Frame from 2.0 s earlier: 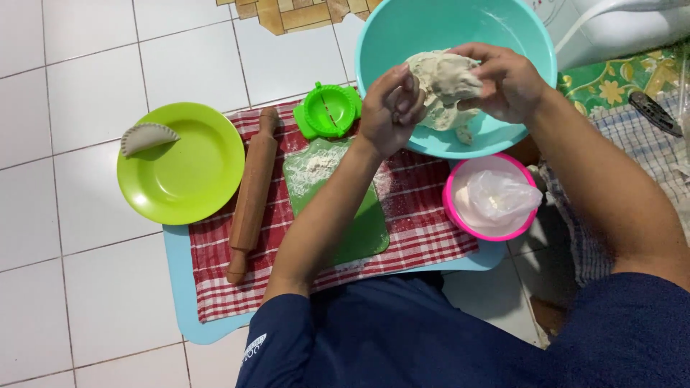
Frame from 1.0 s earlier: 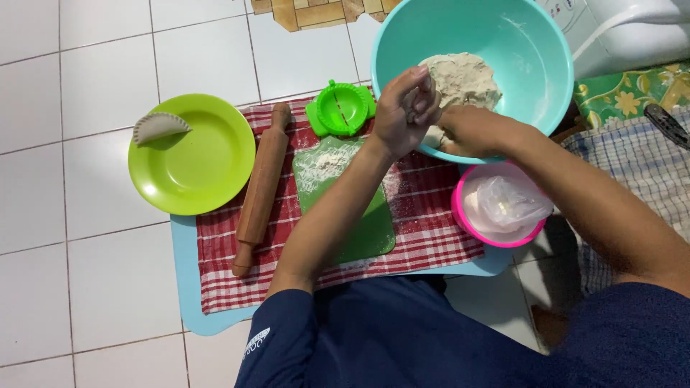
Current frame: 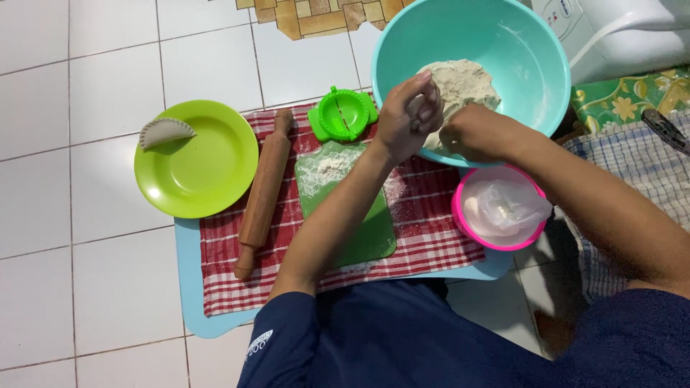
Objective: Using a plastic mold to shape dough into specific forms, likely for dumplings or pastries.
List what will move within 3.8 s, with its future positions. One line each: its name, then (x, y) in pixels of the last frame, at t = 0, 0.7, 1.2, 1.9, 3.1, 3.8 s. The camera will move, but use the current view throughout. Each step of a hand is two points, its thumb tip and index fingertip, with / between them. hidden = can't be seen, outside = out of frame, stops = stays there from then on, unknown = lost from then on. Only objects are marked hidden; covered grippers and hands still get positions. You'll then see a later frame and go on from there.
small dough ball: (419, 114) (421, 114) (427, 108) hidden (437, 108) (443, 107)
left hand: (428, 73)/(429, 100) (431, 74)/(434, 98) (439, 77)/(447, 69) (436, 66)/(433, 95) (438, 64)/(471, 72) (424, 73)/(462, 79)
right hand: (455, 146)/(464, 149) (469, 146)/(455, 159) (472, 115)/(463, 107) (427, 91)/(439, 102) (522, 50)/(490, 95) (434, 138)/(431, 63)

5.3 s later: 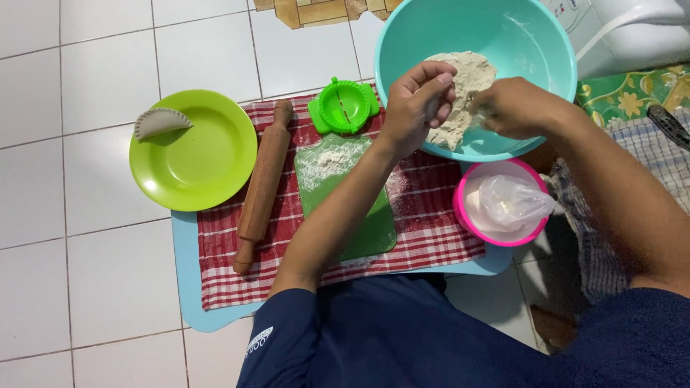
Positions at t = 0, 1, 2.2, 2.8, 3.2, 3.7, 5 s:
left hand: (448, 77)/(454, 74) (449, 87)/(457, 81) (453, 85)/(462, 80) (463, 82)/(465, 78) (462, 83)/(465, 79) (438, 64)/(450, 48) (321, 137)/(327, 166)
right hand: (485, 123)/(471, 116) (468, 153)/(465, 149) (479, 144)/(477, 146) (486, 141)/(492, 143) (473, 148)/(490, 147) (461, 67)/(455, 68) (367, 177)/(372, 179)

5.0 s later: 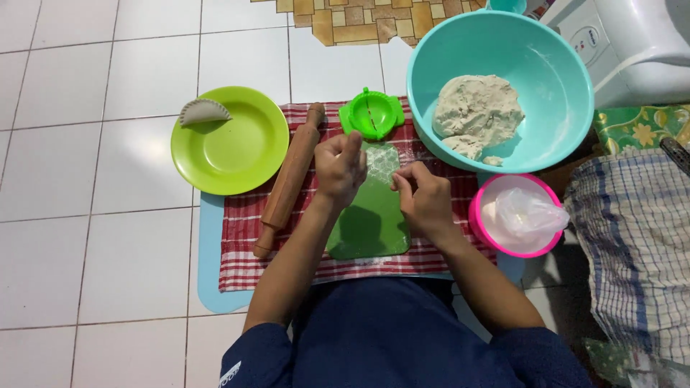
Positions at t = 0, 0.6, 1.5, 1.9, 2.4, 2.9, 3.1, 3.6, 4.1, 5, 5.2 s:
small dough ball: hidden (333, 162) (347, 160) (340, 167) (343, 170) (346, 173) (378, 180) hidden hidden (400, 190) (404, 183)
left hand: (354, 132)/(356, 160) (345, 142)/(346, 167) (369, 159)/(362, 148) (351, 158)/(355, 174) (349, 157)/(347, 179) (334, 143)/(350, 178) (374, 168)/(387, 151) (364, 157)/(369, 156) (358, 156)/(363, 159) stops
right hand: (391, 175)/(395, 177) (386, 163)/(390, 167) (392, 165)/(390, 163) (384, 170)/(385, 167) (378, 181)/(378, 171) (376, 182)/(381, 164) (361, 193)/(373, 152) (399, 160)/(394, 155) (396, 165)/(398, 197) (398, 163)/(390, 183) (374, 182)/(384, 170)

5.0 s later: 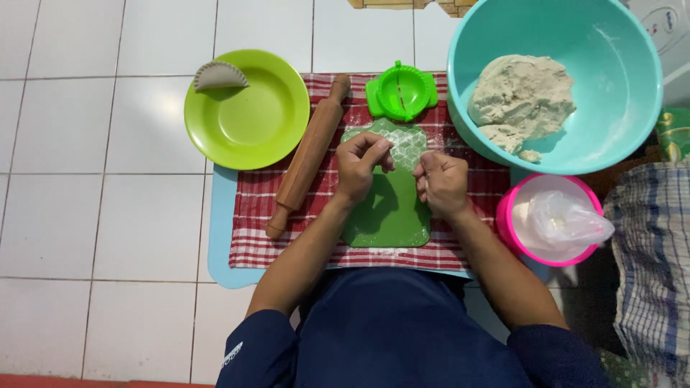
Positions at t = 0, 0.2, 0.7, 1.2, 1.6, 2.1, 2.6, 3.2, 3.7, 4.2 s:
small dough ball: (425, 181) (431, 174) (413, 178) (395, 169) (380, 162) (362, 153) (364, 179) (390, 182) (390, 184) (396, 180)
left hand: (384, 138)/(389, 144) (387, 141)/(391, 146) (416, 184)/(419, 169) (412, 171)/(418, 164) (383, 142)/(372, 170) (378, 136)/(380, 162) (392, 181)/(374, 168) (398, 180)/(406, 166) (407, 186)/(413, 176) (406, 188)/(406, 167)
right hand: (426, 151)/(415, 173) (398, 170)/(410, 158) (399, 174)/(408, 154) (396, 173)/(406, 152) (391, 185)/(406, 152) (391, 194)/(405, 165) (376, 209)/(391, 174) (386, 192)/(400, 166) (390, 187)/(397, 166) (396, 184)/(400, 167)

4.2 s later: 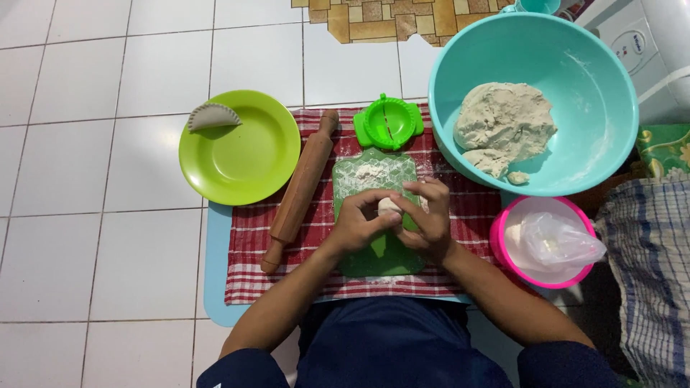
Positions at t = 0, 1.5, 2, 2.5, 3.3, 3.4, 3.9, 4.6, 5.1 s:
small dough ball: (389, 208) (376, 221) (370, 215) (360, 212) (356, 221) (369, 213) (368, 208) (366, 202) (368, 212)
left hand: (400, 216)/(399, 194) (358, 192)/(395, 188) (364, 188)/(382, 200) (393, 213)/(374, 208) (364, 199)/(369, 219) (375, 192)/(377, 185) (378, 197)/(371, 219) (361, 178)/(377, 181) (378, 191)/(382, 173)
right hand: (389, 212)/(392, 196) (376, 234)/(383, 210) (368, 243)/(368, 220) (385, 248)/(385, 232) (393, 230)/(394, 214) (393, 229)/(395, 212) (392, 229)/(393, 210) stops

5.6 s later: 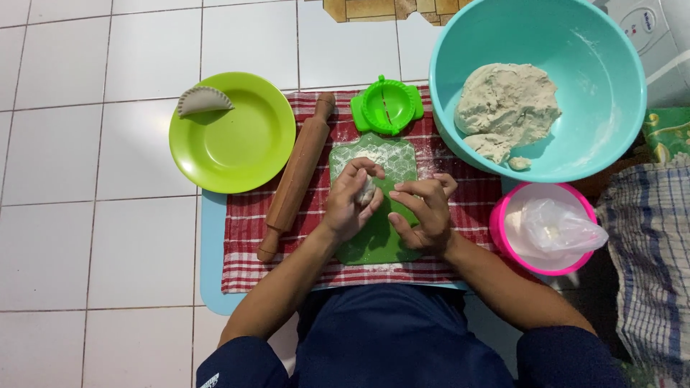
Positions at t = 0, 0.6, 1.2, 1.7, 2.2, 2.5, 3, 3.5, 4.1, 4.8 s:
small dough ball: (364, 194) (366, 196) (379, 196) (384, 197) (379, 202) (379, 219) (351, 196) (363, 201) (377, 208) (379, 197)
left hand: (363, 169)/(371, 163) (386, 189)/(379, 155) (387, 191)/(392, 181) (397, 203)/(400, 187) (394, 200)/(397, 206) (384, 197)/(398, 205) (374, 180)/(363, 203) (358, 175)/(359, 206) (375, 187)/(394, 172) (396, 200)/(396, 200)
right hand: (389, 215)/(391, 193) (372, 212)/(385, 177) (378, 207)/(384, 181) (385, 198)/(386, 181) (376, 205)/(383, 186) (375, 225)/(373, 199) (374, 239)/(379, 191) (385, 224)/(387, 186) (373, 217)/(379, 191) (380, 209)/(383, 181)

